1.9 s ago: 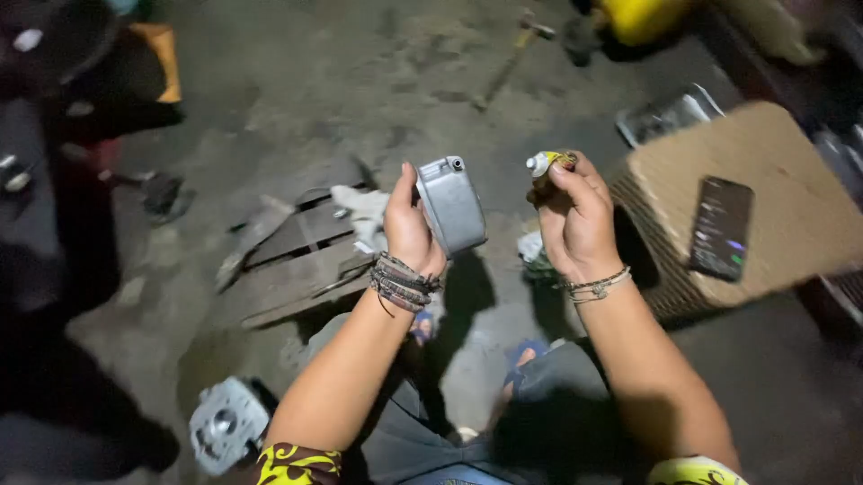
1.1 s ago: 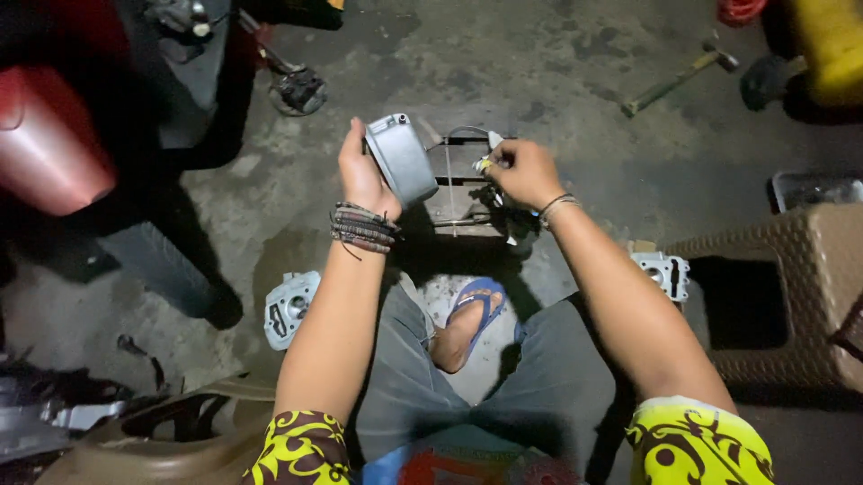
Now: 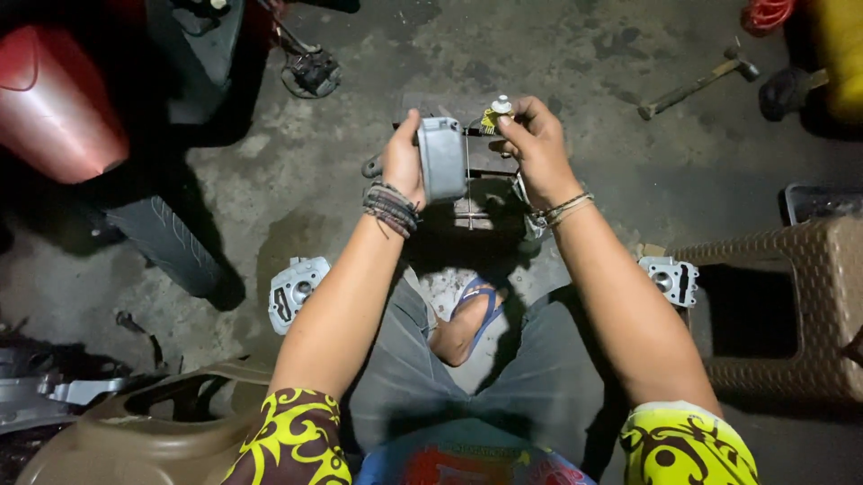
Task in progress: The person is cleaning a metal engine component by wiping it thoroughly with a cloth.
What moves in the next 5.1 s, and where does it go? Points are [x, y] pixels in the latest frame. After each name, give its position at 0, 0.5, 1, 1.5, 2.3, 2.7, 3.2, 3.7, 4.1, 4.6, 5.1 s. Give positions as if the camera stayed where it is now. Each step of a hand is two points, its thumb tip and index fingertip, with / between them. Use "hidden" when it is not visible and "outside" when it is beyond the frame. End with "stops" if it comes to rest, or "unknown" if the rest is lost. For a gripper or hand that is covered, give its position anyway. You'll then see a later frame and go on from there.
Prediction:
silver metal engine cover: [442, 159] [449, 175] [447, 178] [444, 182] [436, 191] stops
small yellow paste tube: [495, 116] [480, 136] [469, 138] [460, 146] [442, 148] stops
left hand: [421, 113]/[442, 128] [432, 128]/[445, 140] [434, 131]/[445, 145] [422, 132]/[420, 149] [413, 127]/[417, 118] [428, 144]/[433, 124] [430, 143]/[424, 100] [429, 131]/[424, 135] [434, 136]/[429, 136] [433, 140]/[432, 132] [433, 136]/[430, 117]
right hand: [498, 117]/[503, 113] [482, 137]/[488, 134] [469, 139]/[476, 134] [458, 155]/[464, 148] [444, 155]/[453, 147] stops

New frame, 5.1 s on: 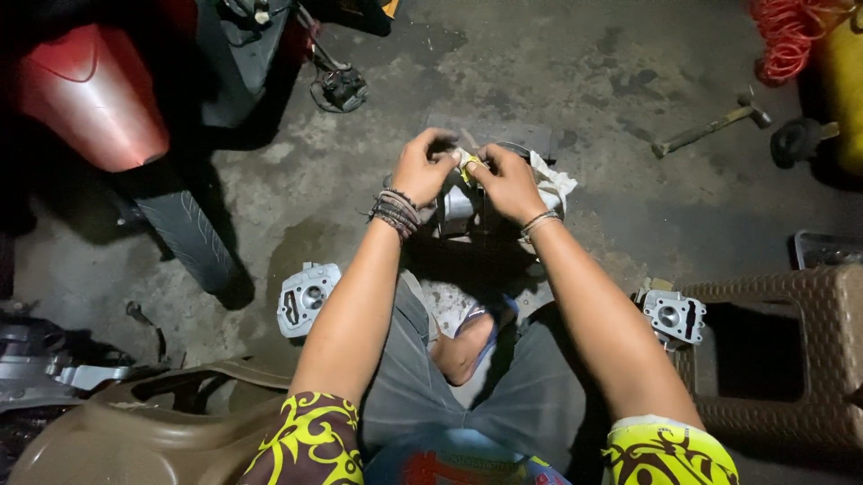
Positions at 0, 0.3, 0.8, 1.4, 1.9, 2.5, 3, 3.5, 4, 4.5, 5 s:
silver metal engine cover: [457, 205] [457, 205] [456, 193] [446, 186] [454, 166] [484, 141] [484, 146] [484, 150] [489, 151] [518, 159] [509, 162]
small yellow paste tube: [468, 163] [467, 165] [472, 156] [528, 149] [519, 175] stops
white cloth rag: [553, 186] [553, 186] [553, 186] [553, 186] [553, 186] [544, 196] [569, 165] [594, 147] [604, 154] [526, 246] [607, 221]
left hand: [456, 153]/[455, 135] [456, 153]/[454, 150] [435, 146]/[439, 173] [435, 132]/[425, 147] [406, 115]/[446, 128] [450, 101]/[473, 103] [435, 109]/[491, 124] [446, 107]/[488, 118] [445, 108]/[491, 116] [467, 132]/[522, 133] [455, 125]/[517, 131]
right hand: [468, 168]/[474, 166] [469, 170]/[474, 167] [472, 156]/[477, 157] [528, 151]/[537, 154] [524, 171]/[532, 154] [542, 179]/[554, 177] [599, 137]/[609, 152] [648, 116]/[642, 127] [591, 150]/[614, 129] [509, 212]/[516, 151] [511, 226]/[513, 172]

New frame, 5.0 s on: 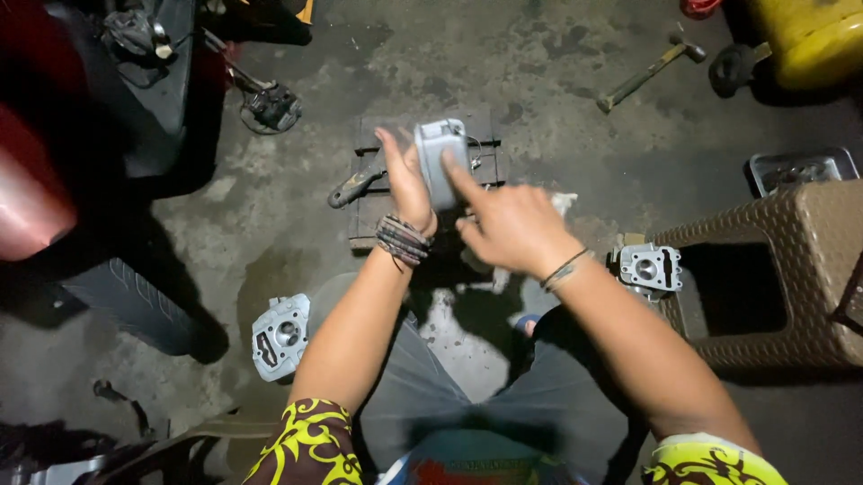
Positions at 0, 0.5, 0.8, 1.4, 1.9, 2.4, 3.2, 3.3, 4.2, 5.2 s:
silver metal engine cover: [442, 162] [430, 154] [442, 157] [418, 155] [431, 163] [418, 155] [449, 164] [436, 157] [461, 169] [488, 186]
white cloth rag: [550, 209] [539, 224] [538, 217] [523, 214] [514, 212] [511, 193] [487, 260] [550, 214] [506, 276] [534, 264]
left hand: [378, 134]/[447, 125] [363, 130]/[424, 114] [369, 132]/[433, 119] [351, 124]/[406, 120] [379, 119]/[408, 127] [350, 122]/[384, 126] [400, 122]/[406, 126] [399, 121]/[406, 126] [426, 146]/[444, 137] [448, 154]/[487, 153]
right hand: [459, 230]/[449, 171] [462, 255]/[435, 184] [462, 246]/[434, 173] [447, 244]/[427, 174] [444, 252]/[422, 187] [461, 240]/[438, 169] [479, 229]/[465, 144] [478, 244]/[457, 166] [485, 235]/[466, 159] [509, 227]/[494, 153]

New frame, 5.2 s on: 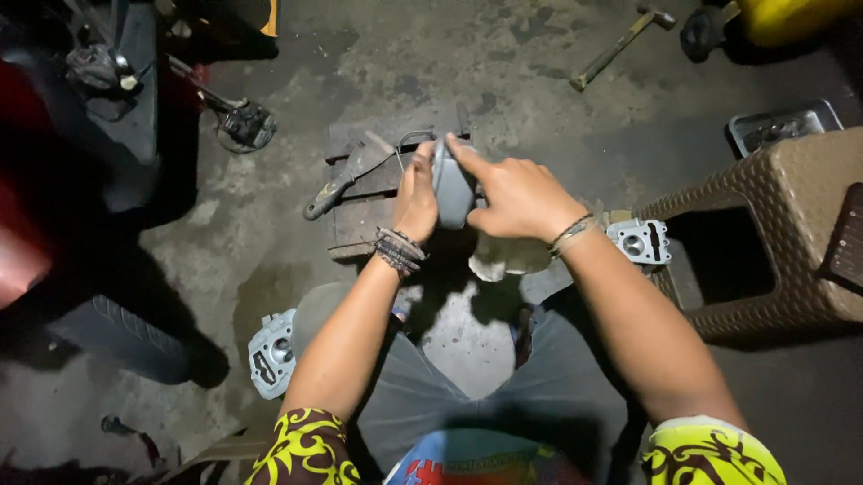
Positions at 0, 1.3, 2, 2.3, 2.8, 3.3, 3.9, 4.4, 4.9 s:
silver metal engine cover: [453, 182] [439, 177] [426, 175] [417, 173] [420, 173] [411, 170] [387, 164] [384, 159] [393, 156]
white cloth rag: [502, 256] [511, 239] [479, 241] [476, 239] [481, 239] [459, 259] [460, 278] [505, 213] [482, 186]
left hand: [407, 154]/[450, 149] [404, 137]/[437, 136] [377, 132]/[412, 129] [358, 131]/[393, 128] [372, 123]/[403, 124] [356, 116]/[391, 131] [325, 128]/[373, 132] [305, 134]/[366, 129] [338, 125]/[378, 129]
right hand: [472, 222]/[451, 149] [473, 219]/[451, 147] [442, 209]/[425, 133] [461, 207]/[430, 138] [459, 205]/[432, 137] [439, 232]/[416, 152] [436, 249]/[403, 182] [429, 237]/[400, 173] [431, 234]/[392, 172]

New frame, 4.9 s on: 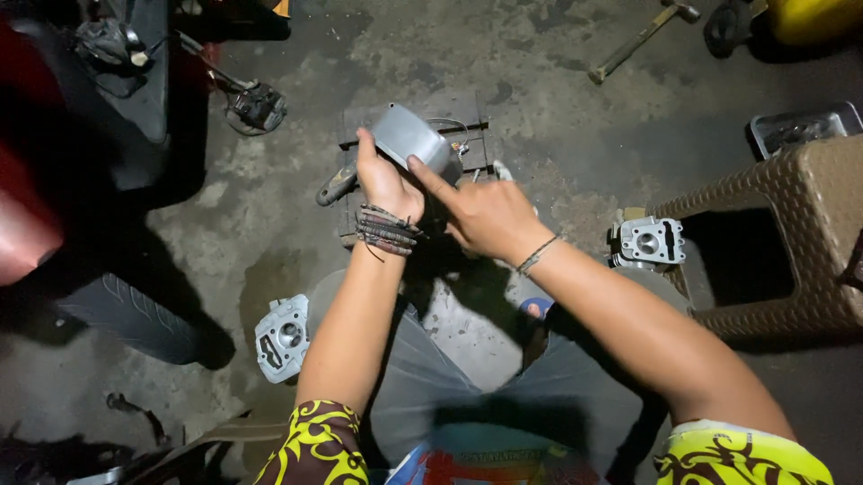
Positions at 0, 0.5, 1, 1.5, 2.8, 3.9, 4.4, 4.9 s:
silver metal engine cover: [414, 143] [413, 138] [430, 141] [454, 140] [453, 135] [453, 129] [445, 138] [424, 135]
white cloth rag: [504, 176] [469, 239] [554, 214] [500, 261] hidden hidden [485, 239] [555, 216]
left hand: [360, 108]/[399, 114] [358, 112]/[399, 118] [391, 104]/[395, 113] [413, 114]/[402, 115] [407, 130]/[416, 126] [409, 131]/[428, 104] [372, 123]/[409, 100] [355, 119]/[406, 104]
right hand: [449, 224]/[413, 159] [464, 209]/[432, 139] [469, 222]/[441, 155] [478, 222]/[449, 149] [467, 219]/[448, 148] [466, 211]/[447, 146] [471, 202]/[466, 123] [467, 221]/[445, 153]

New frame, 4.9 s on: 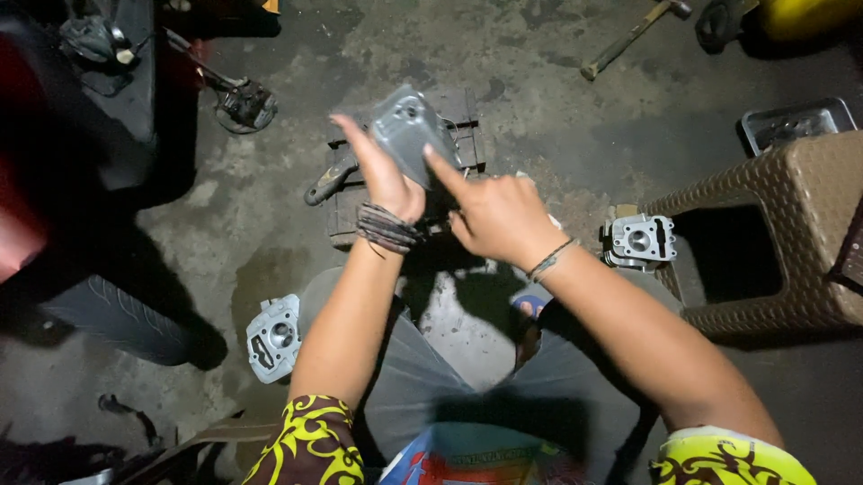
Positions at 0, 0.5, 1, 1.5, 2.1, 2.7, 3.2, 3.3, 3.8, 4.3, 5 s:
silver metal engine cover: [413, 135] [395, 139] [380, 133] [415, 141] [416, 139] [381, 174] [392, 167] [383, 166] [374, 159] [391, 150] [383, 193]
white cloth rag: [543, 216] [461, 252] [499, 169] [541, 218] [522, 211] [507, 206] [484, 203] [495, 190] [498, 173] [478, 171] [433, 200]
left hand: [342, 118]/[394, 102] [303, 111]/[380, 97] [321, 122]/[365, 104] [365, 119]/[399, 112] [360, 118]/[402, 111] [333, 131]/[382, 141] [342, 115]/[393, 134] [336, 113]/[383, 136] [281, 126]/[367, 114] [320, 108]/[382, 117] [345, 136]/[365, 148]
right hand: [455, 221]/[433, 152] [448, 218]/[406, 173] [446, 202]/[417, 144] [450, 209]/[423, 133] [446, 228]/[415, 164] [471, 168]/[470, 132] [458, 199]/[445, 135] [486, 180]/[460, 126] [510, 126]/[508, 123] [510, 133]/[501, 99] [435, 164]/[420, 145]

